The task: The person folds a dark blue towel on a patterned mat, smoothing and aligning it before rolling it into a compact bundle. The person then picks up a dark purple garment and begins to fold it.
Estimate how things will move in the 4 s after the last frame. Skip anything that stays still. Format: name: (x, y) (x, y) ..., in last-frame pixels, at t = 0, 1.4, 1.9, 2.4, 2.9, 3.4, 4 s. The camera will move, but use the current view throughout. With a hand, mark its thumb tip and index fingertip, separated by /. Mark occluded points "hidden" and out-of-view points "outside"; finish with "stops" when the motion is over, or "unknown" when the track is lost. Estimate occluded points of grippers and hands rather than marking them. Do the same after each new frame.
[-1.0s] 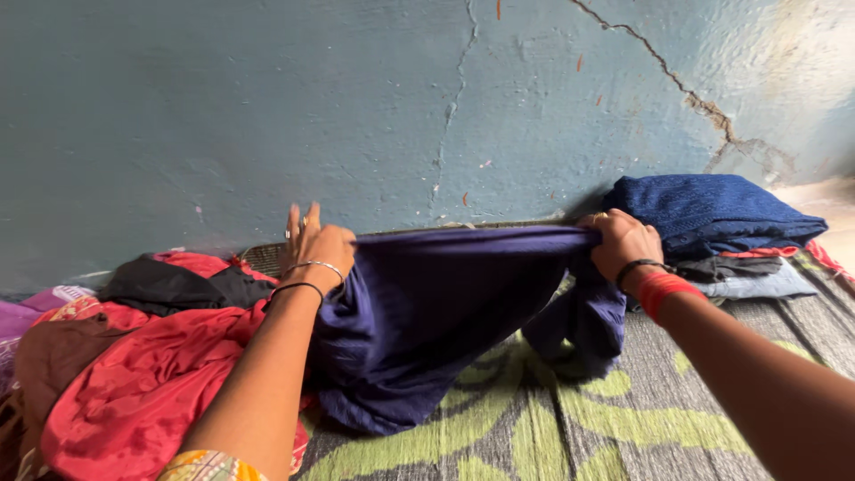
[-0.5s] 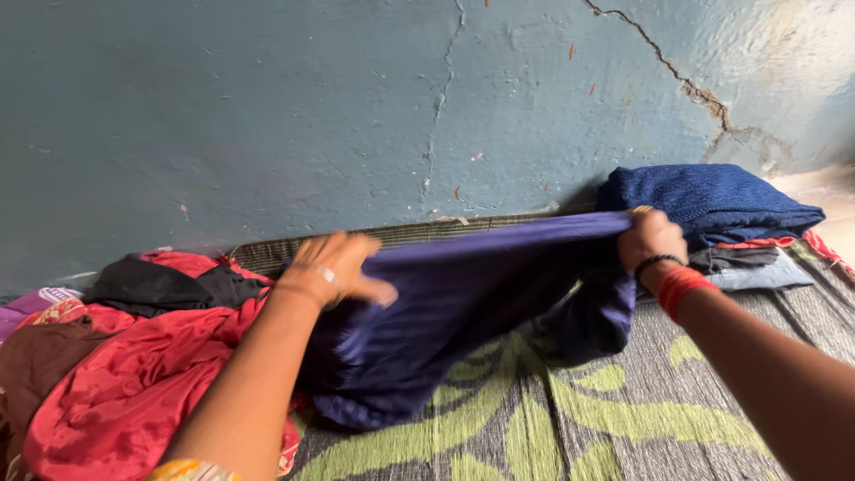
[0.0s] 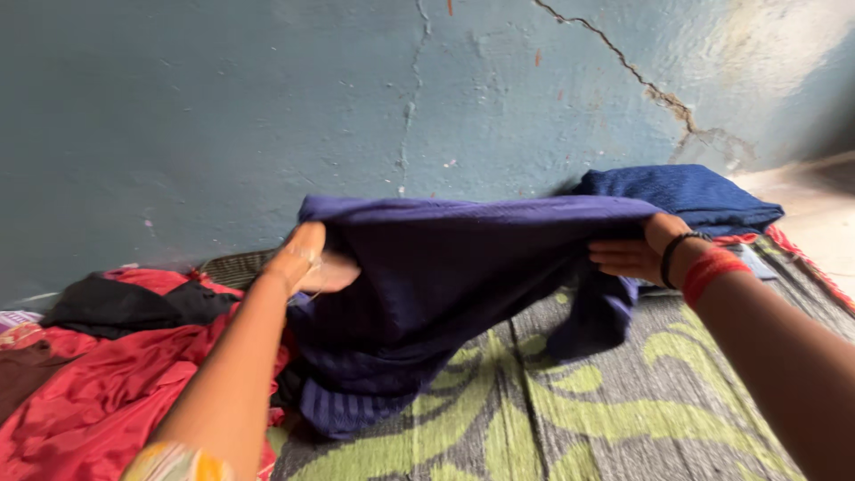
dark purple trousers: (434, 283) (447, 381) (450, 382) (447, 377) (433, 376) (406, 376) (410, 392)
left hand: (332, 229)/(325, 231) (373, 370)/(370, 353) (383, 399)/(380, 363) (402, 360)/(394, 338) (415, 328)/(410, 325) (428, 358)/(392, 321) (390, 341)/(380, 342)
right hand: (641, 223)/(615, 232) (513, 340)/(510, 324) (590, 401)/(583, 379) (490, 345)/(490, 339) (449, 330)/(453, 319) (406, 415)/(402, 419) (427, 320)/(433, 320)

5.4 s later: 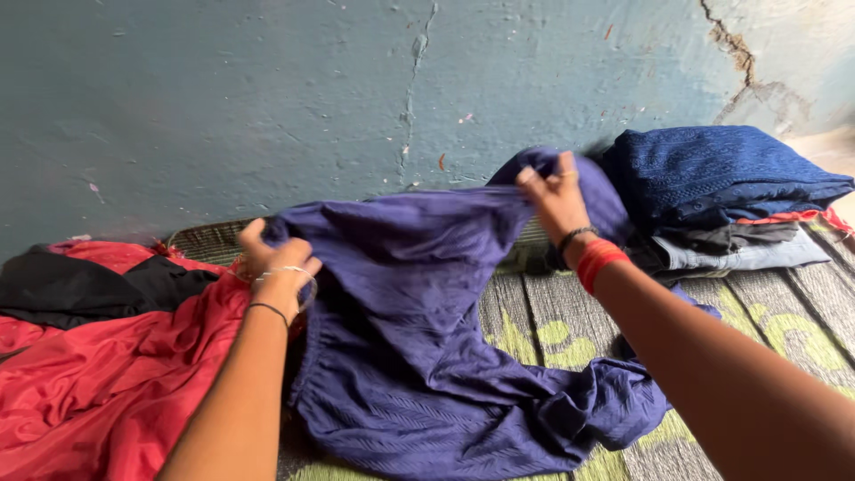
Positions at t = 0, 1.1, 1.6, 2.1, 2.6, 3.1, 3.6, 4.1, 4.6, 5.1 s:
dark purple trousers: (414, 327) (425, 319) (431, 339) (445, 355) (448, 361) (439, 332) (433, 329) (432, 334) (457, 363) (506, 391)
left hand: (306, 252)/(277, 235) (408, 462)/(403, 401) (375, 479)/(371, 458) (345, 413)/(348, 368) (339, 408)/(322, 381) (390, 329)/(376, 293) (338, 301)/(318, 277) (322, 286)/(306, 277) (310, 320)/(304, 304) (312, 405)/(310, 387)
right hand: (525, 174)/(551, 157) (655, 377)/(633, 341) (713, 363)/(711, 358) (637, 360)/(634, 362) (599, 323)/(599, 326) (553, 255)/(551, 250) (565, 262)/(586, 271) (535, 285)/(547, 250) (627, 258)/(618, 257) (742, 325)/(715, 308)

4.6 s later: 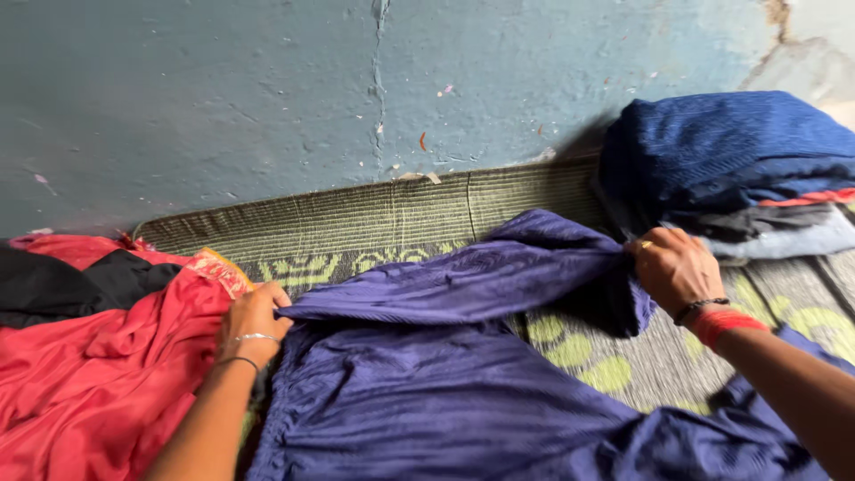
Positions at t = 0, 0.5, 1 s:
dark purple trousers: (448, 367) (499, 399) (519, 434)
left hand: (291, 319)/(285, 302) (293, 411)/(291, 390) (322, 411)/(317, 419)
right hand: (638, 252)/(629, 251) (770, 330)/(739, 310) (694, 358)/(690, 354)

